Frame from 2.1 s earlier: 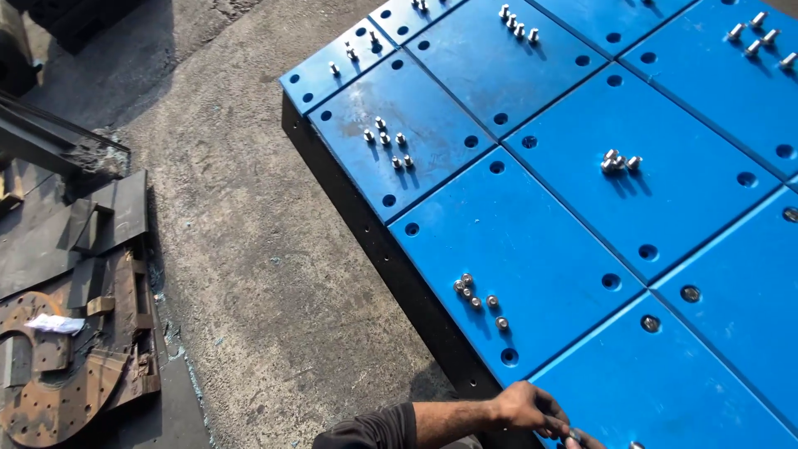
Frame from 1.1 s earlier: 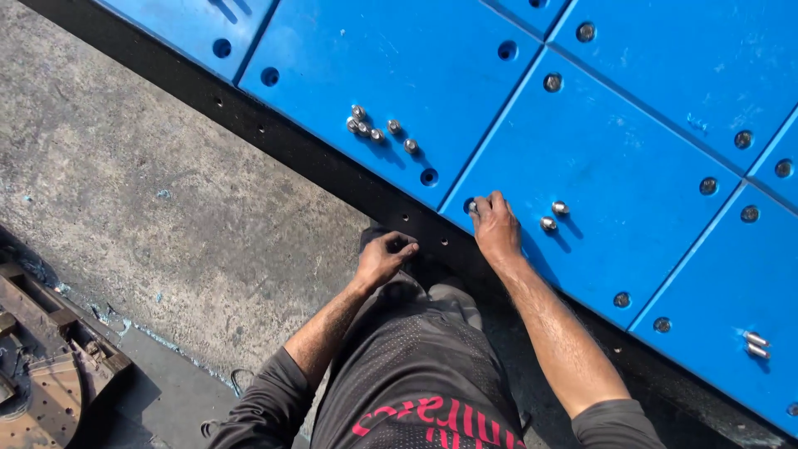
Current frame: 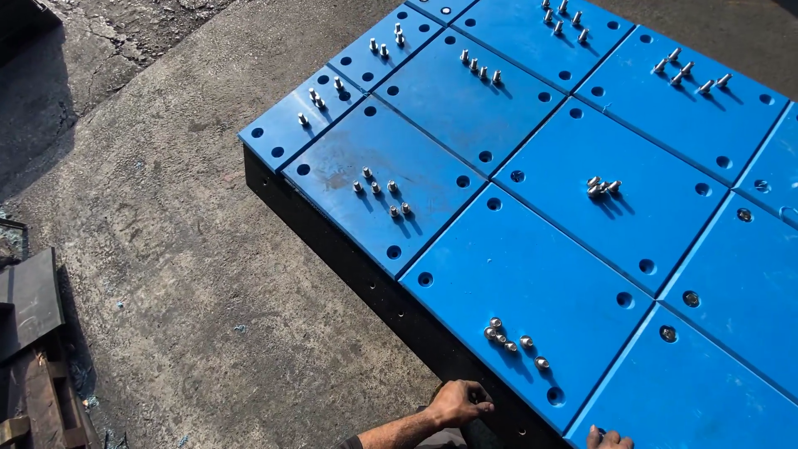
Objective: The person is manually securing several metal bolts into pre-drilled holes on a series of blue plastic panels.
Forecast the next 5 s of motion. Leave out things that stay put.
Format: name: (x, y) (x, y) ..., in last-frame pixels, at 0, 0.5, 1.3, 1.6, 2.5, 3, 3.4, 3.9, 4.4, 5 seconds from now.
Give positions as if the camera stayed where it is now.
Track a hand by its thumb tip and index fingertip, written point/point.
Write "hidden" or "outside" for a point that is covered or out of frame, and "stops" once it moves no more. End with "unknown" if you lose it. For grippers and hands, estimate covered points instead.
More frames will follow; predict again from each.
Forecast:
left hand: (492, 412)/(485, 406) (493, 408)/(487, 404) (501, 412)/(496, 404) (498, 418)/(494, 412) (600, 448)/(588, 442) (639, 342)/(638, 336) (616, 328)/(622, 331) (672, 412)/(674, 407) outside outside

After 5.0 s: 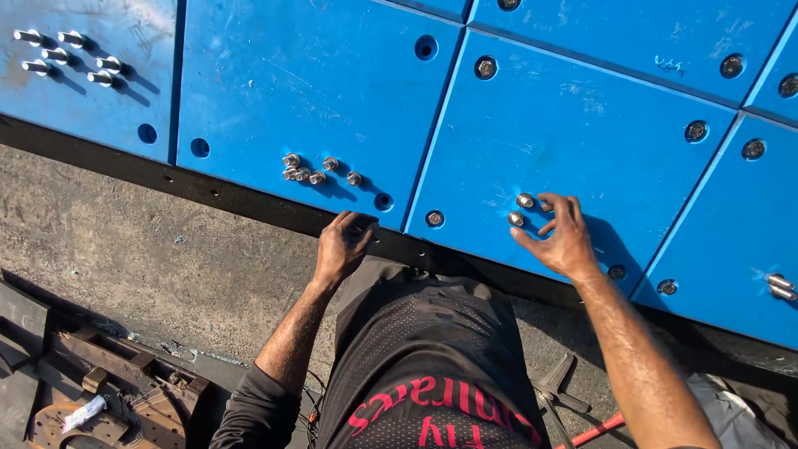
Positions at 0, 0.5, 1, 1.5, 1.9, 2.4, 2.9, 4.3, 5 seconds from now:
steel bolt with washer: (516, 220) (474, 239) (449, 231) stops
steel bolt with washer: (525, 201) (524, 231) (523, 251) stops
left hand: (376, 229)/(372, 220) (382, 240)/(375, 231) (301, 226)/(296, 211) (184, 187)/(172, 154) (181, 177)/(176, 155) (190, 181)/(181, 155) (181, 176)/(183, 161) (174, 172)/(176, 153) (172, 171)/(170, 151)
right hand: (518, 229)/(541, 198) (480, 243)/(479, 229) (519, 255)/(538, 233) (358, 237)/(366, 212) (354, 237)/(362, 215) (353, 232)/(361, 211) (352, 238)/(358, 217) (357, 227)/(364, 205) (347, 226)/(355, 206)

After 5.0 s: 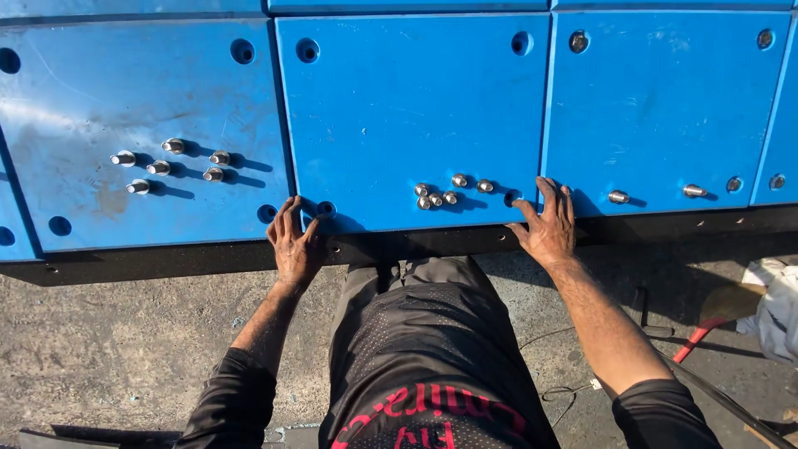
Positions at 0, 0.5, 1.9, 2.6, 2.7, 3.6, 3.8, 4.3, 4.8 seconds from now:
steel bolt with washer: (485, 186) (485, 186) (485, 186) (485, 186) (485, 186) (499, 228) (516, 213) (506, 200) (508, 201)
left hand: (331, 240)/(327, 222) (348, 234)/(332, 206) (299, 217)/(292, 194) (306, 207)/(303, 145) (314, 205)/(309, 143) (379, 191)/(375, 175) (381, 192)/(374, 178) (383, 194)/(375, 185) (384, 192)/(376, 185)
right hand: (511, 231)/(518, 209) (507, 229)/(521, 206) (581, 121)/(618, 124) (580, 124)/(620, 121) (573, 136)/(591, 131) (486, 234)/(496, 223) (508, 217)/(523, 202) (505, 207)/(510, 192) (504, 209)/(519, 202)

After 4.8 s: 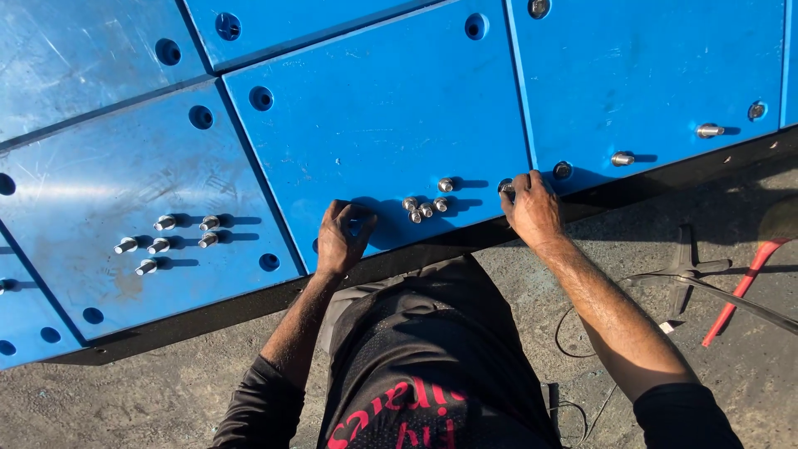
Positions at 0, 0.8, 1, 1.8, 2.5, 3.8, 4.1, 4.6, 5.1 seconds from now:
steel bolt with washer: (506, 188) (512, 182) (511, 185) hidden hidden (502, 169) stops
steel bolt with washer: (410, 203) (410, 203) (410, 203) (386, 206) (208, 122) hidden hidden hidden hidden
steel bolt with washer: (445, 185) (445, 185) (445, 185) (445, 185) (445, 185) (414, 160) (452, 73) outside outside
left hand: (374, 219)/(367, 213) (377, 215)/(367, 209) (379, 215)/(369, 209) (391, 212)/(394, 199) (234, 122)/(224, 115) (241, 97)/(250, 87) (249, 92)/(252, 86) (255, 98)/(261, 87) (254, 83)/(247, 77)
right hand: (504, 197)/(519, 185) (508, 189)/(525, 190) (506, 190)/(527, 187) (496, 186)/(516, 195) (506, 184)/(512, 215) (424, 173)/(422, 160) (456, 85)/(466, 76) (468, 14)/outside (465, 8)/outside

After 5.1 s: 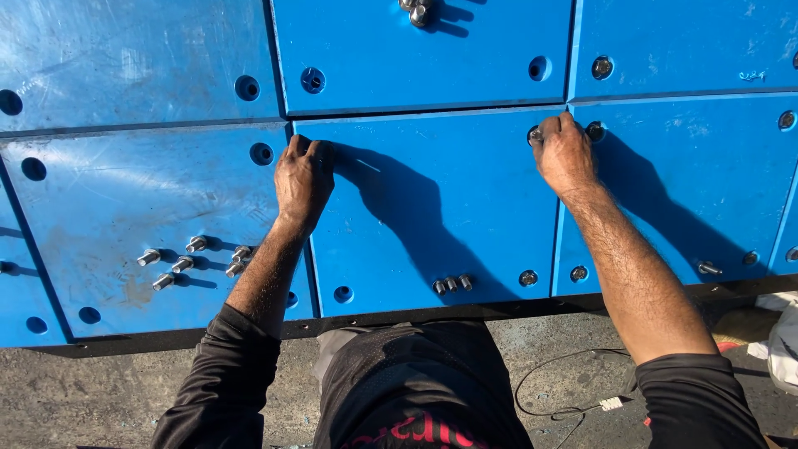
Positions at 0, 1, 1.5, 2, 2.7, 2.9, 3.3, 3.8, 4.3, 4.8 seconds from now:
steel bolt with washer: (536, 135) (535, 137) (530, 138) (532, 139) (531, 141) (526, 142) (518, 142) stops
steel bolt with washer: (440, 287) (440, 287) (440, 287) (440, 287) (440, 287) (440, 287) (423, 301) (358, 328) (346, 319) (357, 291)
left hand: (328, 158)/(324, 151) (329, 161)/(331, 151) (330, 163)/(330, 155) (340, 172)/(333, 153) (367, 299)/(362, 285) (399, 314)/(395, 296) (410, 330)/(409, 312) (329, 366)/(329, 349) (312, 352)/(311, 333) (313, 329)/(305, 306)
right hand: (534, 141)/(543, 133) (533, 144)/(555, 134) (532, 148)/(550, 149) (533, 143)/(552, 131) (534, 143)/(560, 138) (537, 133)/(556, 155) (468, 284)/(479, 285) (354, 350)/(355, 338) (332, 342)/(335, 330) (332, 317)/(337, 304)

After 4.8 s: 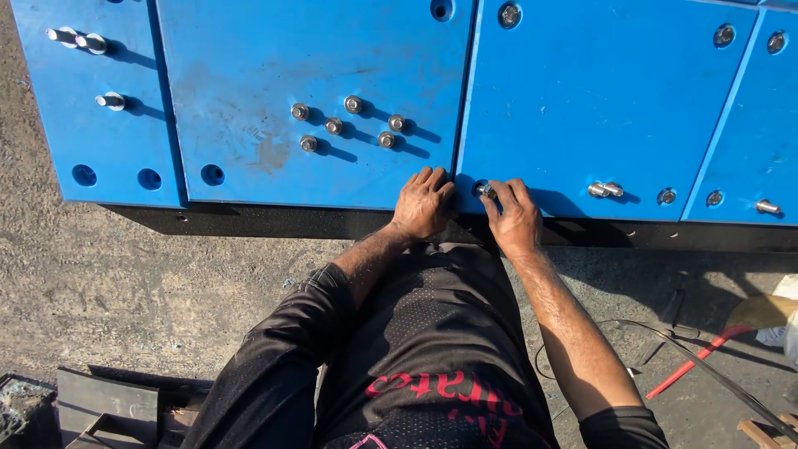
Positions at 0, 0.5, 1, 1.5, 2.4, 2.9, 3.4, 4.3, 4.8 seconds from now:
steel bolt with washer: (486, 191) (485, 189) (484, 191) hidden hidden hidden hidden hidden (474, 168)
left hand: (454, 215)/(451, 188) (457, 217)/(455, 187) (456, 218)/(454, 189) (451, 215)/(454, 186) (453, 215)/(455, 186) (453, 215)/(456, 185) (454, 214)/(454, 186) (452, 205)/(455, 182) (465, 136)/(453, 124)
right hand: (484, 201)/(493, 187) (484, 200)/(487, 190) (483, 197)/(495, 191) (478, 188)/(497, 200) (478, 192)/(495, 191) (480, 189)/(498, 191) (479, 186)/(498, 193) (479, 175)/(490, 193) (530, 139)/(538, 153)

